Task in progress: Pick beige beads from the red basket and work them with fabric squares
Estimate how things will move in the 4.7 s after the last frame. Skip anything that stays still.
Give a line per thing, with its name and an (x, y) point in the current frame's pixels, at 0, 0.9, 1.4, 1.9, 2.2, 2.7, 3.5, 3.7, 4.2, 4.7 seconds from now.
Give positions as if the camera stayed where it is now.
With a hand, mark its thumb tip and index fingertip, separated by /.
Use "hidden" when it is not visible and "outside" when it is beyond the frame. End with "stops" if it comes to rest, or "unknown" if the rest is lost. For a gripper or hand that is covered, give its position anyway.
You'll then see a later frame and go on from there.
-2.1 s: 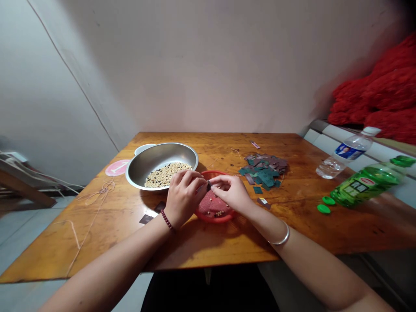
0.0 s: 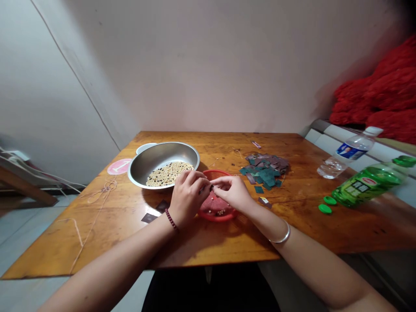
dark brown fabric square: (212, 186) (210, 187) (211, 186) (209, 185) (209, 186) (210, 185) (210, 186) (211, 182) (224, 163) (223, 164)
left hand: (209, 186)/(208, 185) (210, 185)/(209, 185) (209, 186)/(209, 185) (208, 185)/(207, 184) (208, 185)/(208, 185) (209, 186)/(209, 185) (208, 185)/(208, 184) (209, 188)/(209, 186) (206, 187)/(206, 188) (192, 170)/(191, 162)
right hand: (213, 189)/(208, 185) (212, 189)/(206, 186) (212, 188)/(205, 183) (212, 188)/(207, 183) (212, 188)/(207, 183) (213, 188)/(206, 184) (212, 187)/(207, 182) (214, 185)/(209, 180) (231, 164)/(230, 161) (230, 165)/(229, 160)

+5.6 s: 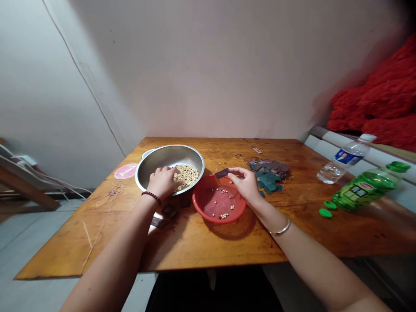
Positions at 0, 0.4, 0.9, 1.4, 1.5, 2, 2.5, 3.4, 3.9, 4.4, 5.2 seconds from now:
dark brown fabric square: (222, 173) (221, 175) (221, 176) (220, 177) (220, 177) (221, 177) (220, 177) (220, 176) (219, 176) (219, 176) (217, 183)
left hand: (185, 181)/(179, 174) (188, 189)/(184, 180) (186, 184)/(183, 188) (192, 184)/(181, 193) (192, 185)/(181, 194) (191, 177)/(181, 189) (189, 172)/(183, 177) (188, 174)/(189, 174) (189, 178)/(189, 178) (182, 166)/(179, 166) (215, 190)/(216, 191)
right hand: (228, 173)/(227, 170) (227, 174)/(226, 172) (226, 175)/(225, 172) (226, 176)/(224, 173) (226, 176)/(224, 173) (226, 176)/(224, 173) (226, 176)/(224, 173) (226, 176)/(224, 173) (226, 177)/(224, 174) (226, 177)/(224, 173) (220, 184)/(218, 181)

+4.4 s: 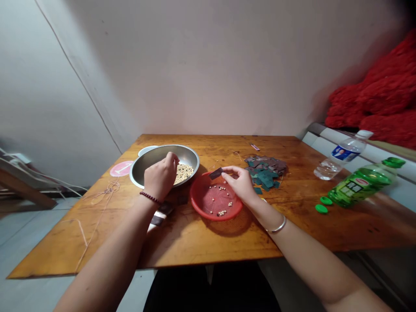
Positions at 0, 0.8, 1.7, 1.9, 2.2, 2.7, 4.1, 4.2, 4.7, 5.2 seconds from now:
dark brown fabric square: (216, 173) (213, 179) (210, 183) (207, 184) (210, 183) (208, 185) (213, 181) stops
left hand: (178, 163)/(175, 163) (211, 187)/(212, 187) (211, 187)/(205, 183) (210, 189)/(204, 186) (210, 187)/(206, 184) (211, 190)/(206, 186) (211, 187)/(208, 181) stops
right hand: (222, 174)/(220, 170) (216, 181)/(215, 178) (213, 185)/(209, 183) (211, 188)/(206, 185) (213, 185)/(209, 183) (211, 189)/(207, 186) (214, 181)/(212, 181) stops

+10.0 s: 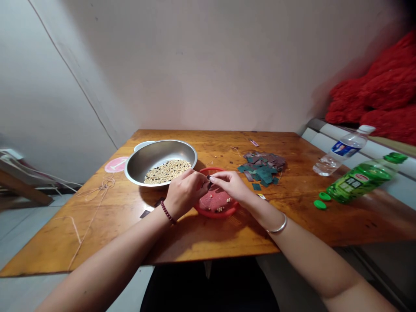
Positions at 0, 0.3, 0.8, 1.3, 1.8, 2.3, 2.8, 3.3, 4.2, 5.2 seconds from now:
dark brown fabric square: (210, 181) (211, 178) (214, 174) (210, 178) (209, 182) (212, 176) (216, 171) (209, 182) (210, 180) (211, 179)
left hand: (207, 184)/(204, 182) (205, 183)/(202, 181) (202, 179)/(197, 178) (207, 184)/(204, 182) (208, 184)/(205, 183) (205, 182)/(203, 181) (206, 182)/(201, 181) (207, 183)/(206, 182) (207, 183)/(204, 182) (202, 177)/(197, 176)
right hand: (209, 179)/(206, 183) (213, 175)/(210, 177) (219, 168)/(215, 171) (211, 178)/(208, 179) (209, 179)/(205, 186) (215, 172)/(210, 173) (221, 166)/(217, 168) (209, 180)/(205, 185) (212, 177)/(206, 179) (215, 174)/(209, 176)

